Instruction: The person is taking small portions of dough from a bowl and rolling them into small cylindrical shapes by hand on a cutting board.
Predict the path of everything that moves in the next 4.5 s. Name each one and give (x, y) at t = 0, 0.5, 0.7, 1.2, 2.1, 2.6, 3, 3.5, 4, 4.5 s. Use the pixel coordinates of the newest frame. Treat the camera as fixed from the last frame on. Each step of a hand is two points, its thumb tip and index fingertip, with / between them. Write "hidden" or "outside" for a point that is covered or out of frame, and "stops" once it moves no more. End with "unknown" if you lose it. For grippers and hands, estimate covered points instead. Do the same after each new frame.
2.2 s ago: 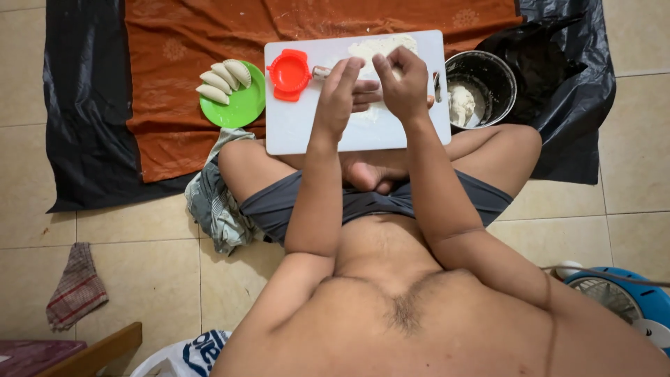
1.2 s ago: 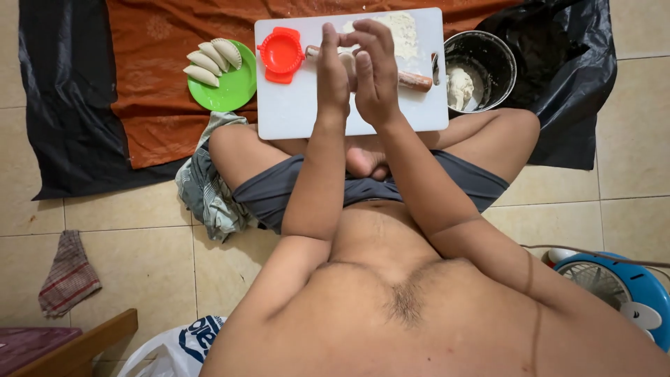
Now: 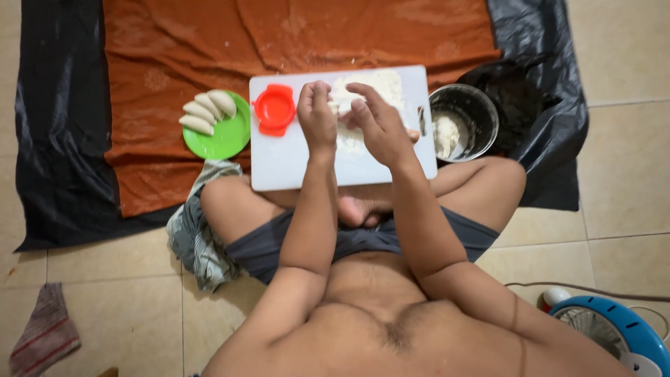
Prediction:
small white dough ball: (335, 108) (353, 107) hidden hidden (403, 101) (341, 111) (339, 114) (337, 118) (335, 122) (394, 113)
left hand: (321, 82)/(330, 91) (343, 72)/(347, 73) (358, 88)/(354, 79) (363, 88)/(360, 77) (353, 80)/(354, 77) (330, 89)/(344, 96) (354, 82)/(345, 77) (368, 98)/(366, 88) (316, 91)/(337, 104) (351, 94)/(352, 88)
right hand: (356, 102)/(346, 88) (364, 91)/(349, 93) (368, 90)/(368, 106) (382, 83)/(369, 66) (385, 81)/(392, 100) (366, 87)/(364, 74) (368, 89)/(350, 92) (388, 84)/(376, 75) (369, 89)/(350, 80) (381, 91)/(388, 102)

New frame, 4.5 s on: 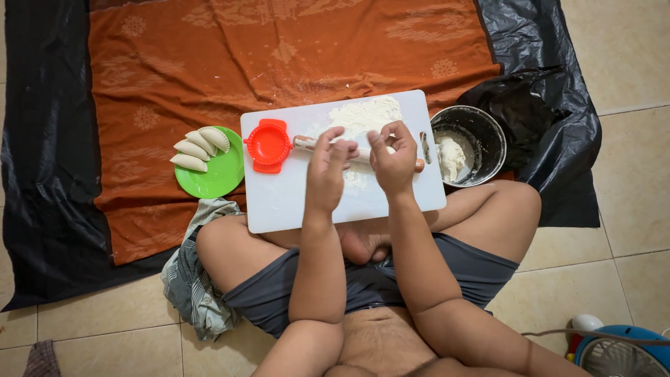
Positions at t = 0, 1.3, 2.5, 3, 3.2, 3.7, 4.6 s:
small white dough ball: (387, 153) (375, 155) (373, 153) (317, 169) (356, 158) (356, 151) (375, 159)
left hand: (343, 141)/(343, 131) (345, 134)/(350, 127) (341, 135)/(347, 131) (304, 139)/(321, 157) (344, 134)/(346, 129) (337, 136)/(342, 131) (332, 137)/(335, 135)
right hand: (373, 132)/(381, 141) (387, 121)/(369, 132) (386, 121)/(374, 125) (360, 136)/(356, 131) (365, 135)/(353, 135) (374, 132)/(368, 120) (380, 130)/(371, 134)

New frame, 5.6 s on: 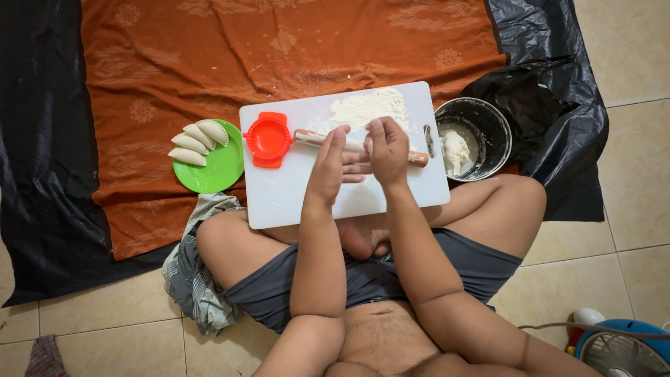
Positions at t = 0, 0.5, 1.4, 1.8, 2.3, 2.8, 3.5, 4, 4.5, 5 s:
small white dough ball: (371, 143) (326, 150) (361, 152) (322, 162) (372, 148) (345, 146) (339, 146) (335, 147) (329, 158) (375, 154)
left hand: (339, 128)/(349, 128) (318, 128)/(322, 127) (336, 130)/(339, 128) (308, 135)/(322, 143) (332, 132)/(345, 126) (334, 130)/(341, 126) (333, 134)/(351, 131) (325, 132)/(328, 126) (314, 132)/(335, 154) (336, 132)/(341, 133)
right hand: (376, 121)/(365, 131) (356, 134)/(341, 120) (369, 122)/(361, 125) (354, 138)/(357, 125) (378, 119)/(364, 126) (374, 123)/(360, 113) (369, 128)/(358, 133) (378, 126)/(354, 111) (364, 126)/(359, 121) (378, 124)/(371, 136)

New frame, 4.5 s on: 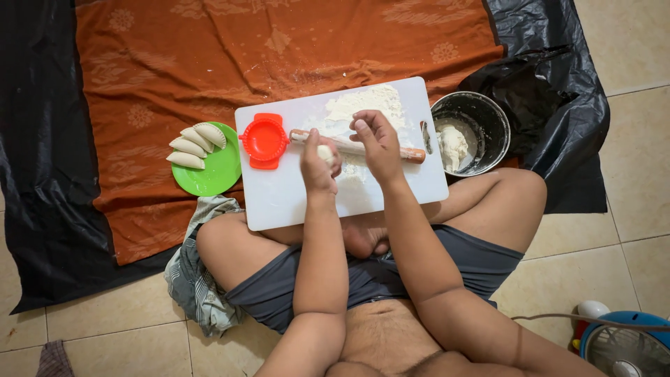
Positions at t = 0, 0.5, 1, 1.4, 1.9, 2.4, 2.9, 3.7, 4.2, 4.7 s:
small white dough ball: (325, 155) (371, 150) (315, 153) (336, 152) (367, 155) (314, 158) (354, 153) (312, 159) (370, 141) hidden
left hand: (310, 129)/(331, 151) (332, 129)/(337, 130) (301, 129)/(310, 138) (315, 127)/(331, 131) (338, 130)/(347, 130) (300, 135)/(315, 150) (317, 126)/(338, 135) (293, 136)/(314, 150) (327, 129)/(327, 129) (315, 131)/(321, 134)
right hand: (359, 122)/(354, 117) (374, 120)/(367, 132) (360, 121)/(341, 116) (342, 129)/(333, 123) (382, 117)/(366, 124) (352, 129)/(339, 126) (354, 128)/(347, 128) (350, 128)/(341, 123) (352, 124)/(355, 131) (343, 147)/(325, 117)

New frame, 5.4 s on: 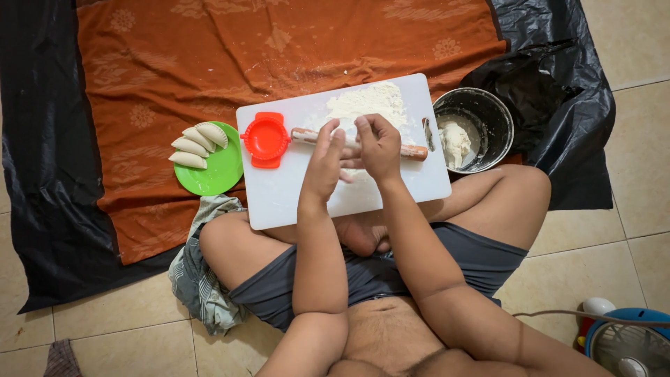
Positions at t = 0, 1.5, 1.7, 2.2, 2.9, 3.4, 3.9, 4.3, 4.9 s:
small white dough ball: hidden (368, 148) (336, 142) (332, 157) (329, 136) (324, 155) (374, 136) (316, 147) (348, 146)
left hand: (340, 129)/(340, 121) (337, 129)/(334, 125) (343, 129)/(334, 121) (316, 125)/(325, 131) (339, 128)/(328, 120) (297, 126)/(316, 133) (323, 127)/(329, 124) (303, 126)/(311, 131) (321, 126)/(334, 124)
right hand: (363, 118)/(356, 128) (376, 116)/(364, 124) (367, 119)/(349, 110) (357, 119)/(341, 125) (350, 127)/(346, 108) (332, 136)/(329, 124) (364, 118)/(363, 124) (354, 130)/(336, 110) (357, 126)/(343, 127)

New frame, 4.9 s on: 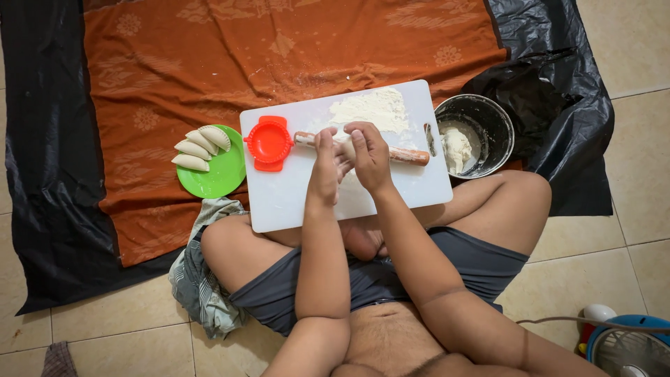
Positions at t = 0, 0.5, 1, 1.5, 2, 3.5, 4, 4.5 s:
small white dough ball: (350, 150) (360, 152) (334, 161) (369, 148) (345, 146) (320, 151) (349, 154) (375, 156)
left hand: (323, 130)/(336, 128) (338, 128)/(343, 125) (324, 135)/(336, 156) (345, 140)/(353, 138) (346, 135)/(337, 127) (312, 129)/(318, 138) (323, 129)/(338, 134) (343, 132)/(345, 131)
right hand: (358, 130)/(345, 131) (373, 119)/(364, 116) (361, 126)/(352, 125) (377, 119)/(364, 122) (374, 117)/(363, 110) (354, 127)/(340, 120) (348, 135)/(337, 131) (388, 117)/(377, 129)

